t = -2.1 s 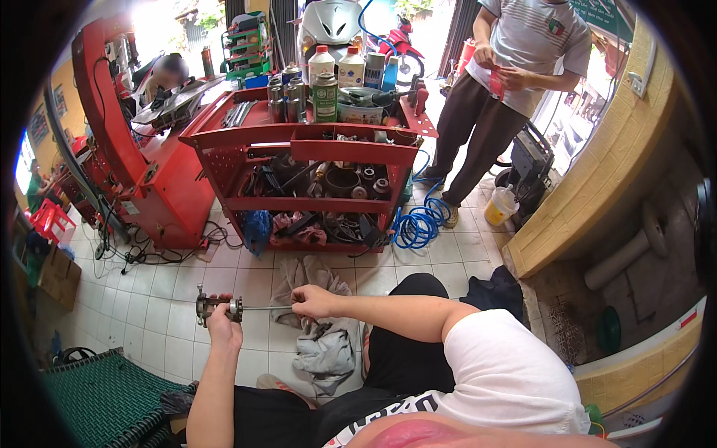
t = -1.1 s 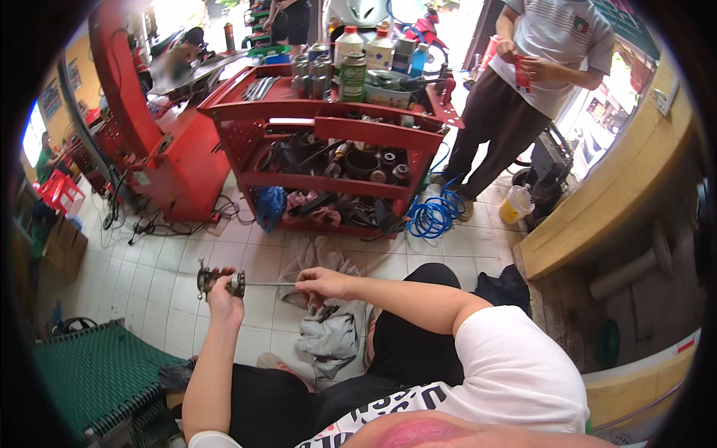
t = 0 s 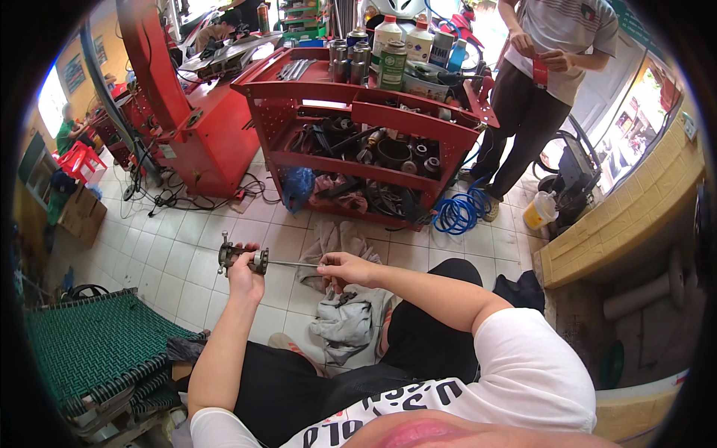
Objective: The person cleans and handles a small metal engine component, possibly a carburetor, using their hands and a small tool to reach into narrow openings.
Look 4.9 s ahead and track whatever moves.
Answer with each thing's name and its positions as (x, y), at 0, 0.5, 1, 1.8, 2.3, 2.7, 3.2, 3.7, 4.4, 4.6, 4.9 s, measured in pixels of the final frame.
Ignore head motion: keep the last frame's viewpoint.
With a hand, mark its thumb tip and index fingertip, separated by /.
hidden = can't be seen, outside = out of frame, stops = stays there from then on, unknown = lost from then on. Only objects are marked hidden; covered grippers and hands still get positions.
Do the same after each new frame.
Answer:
right hand: (322, 258)/(322, 276) (322, 262)/(323, 276) (321, 263)/(322, 280) (319, 266)/(321, 281) (322, 259)/(320, 274) (346, 228)/(360, 188) (359, 213)/(389, 177) (346, 227)/(361, 181) (345, 230)/(367, 184) (336, 253)/(339, 213) (333, 263)/(329, 230)

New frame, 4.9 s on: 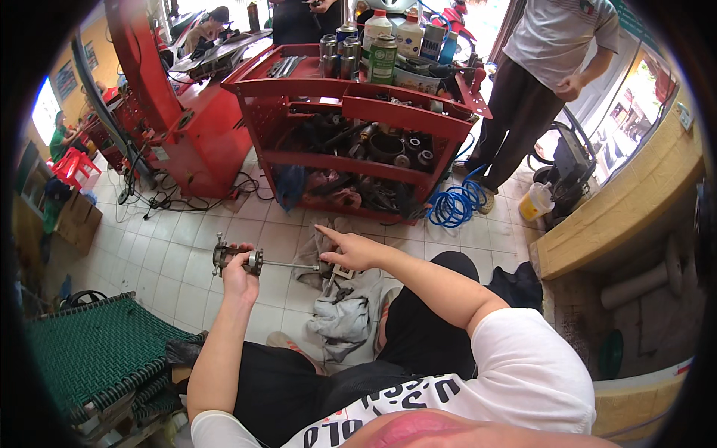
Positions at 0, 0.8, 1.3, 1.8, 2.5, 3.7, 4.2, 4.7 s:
small metal engine component (carburetor): (237, 259) (256, 242) hidden hidden (223, 262) stops
thin metal rod tool: (290, 264) (297, 258) hidden hidden (275, 261) stops
left hand: (247, 254)/(235, 244) (264, 240)/(256, 230) (239, 249)/(230, 245) (234, 254)/(228, 248) (232, 256)/(222, 248) (237, 259)/(226, 251) (231, 257)/(224, 250) (225, 258)/(221, 253)
right hand: (324, 259)/(319, 226) (317, 270)/(308, 260) outside (123, 431)/(104, 415) (95, 228)/(70, 210) (306, 269)/(307, 263) (301, 255)/(303, 269) (295, 257)/(296, 271)

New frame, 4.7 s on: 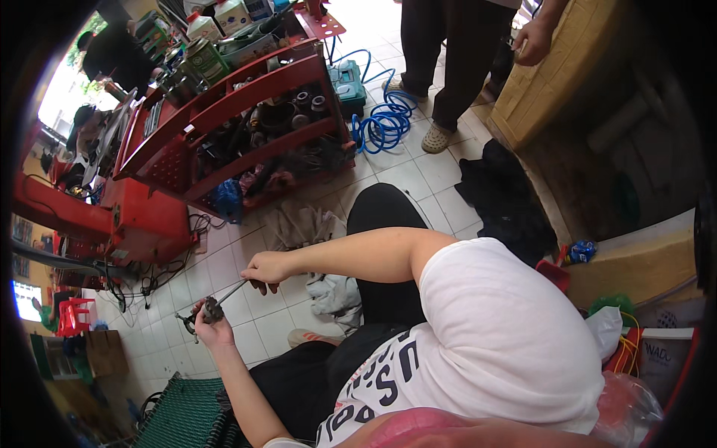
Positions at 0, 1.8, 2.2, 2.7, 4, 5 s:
small metal engine component (carburetor): (205, 314) (202, 285) (204, 294) (205, 308) stops
thin metal rod tool: (232, 292) (233, 263) (239, 266) (232, 283) stops
left hand: (202, 309)/(196, 307) (201, 279)/(199, 278) (207, 286)/(203, 286) (205, 298)/(196, 298) stops
right hand: (242, 277)/(253, 285) (243, 248)/(252, 261) (252, 254)/(258, 259) (246, 263)/(259, 277) (247, 260)/(253, 265) (247, 263)/(257, 271)

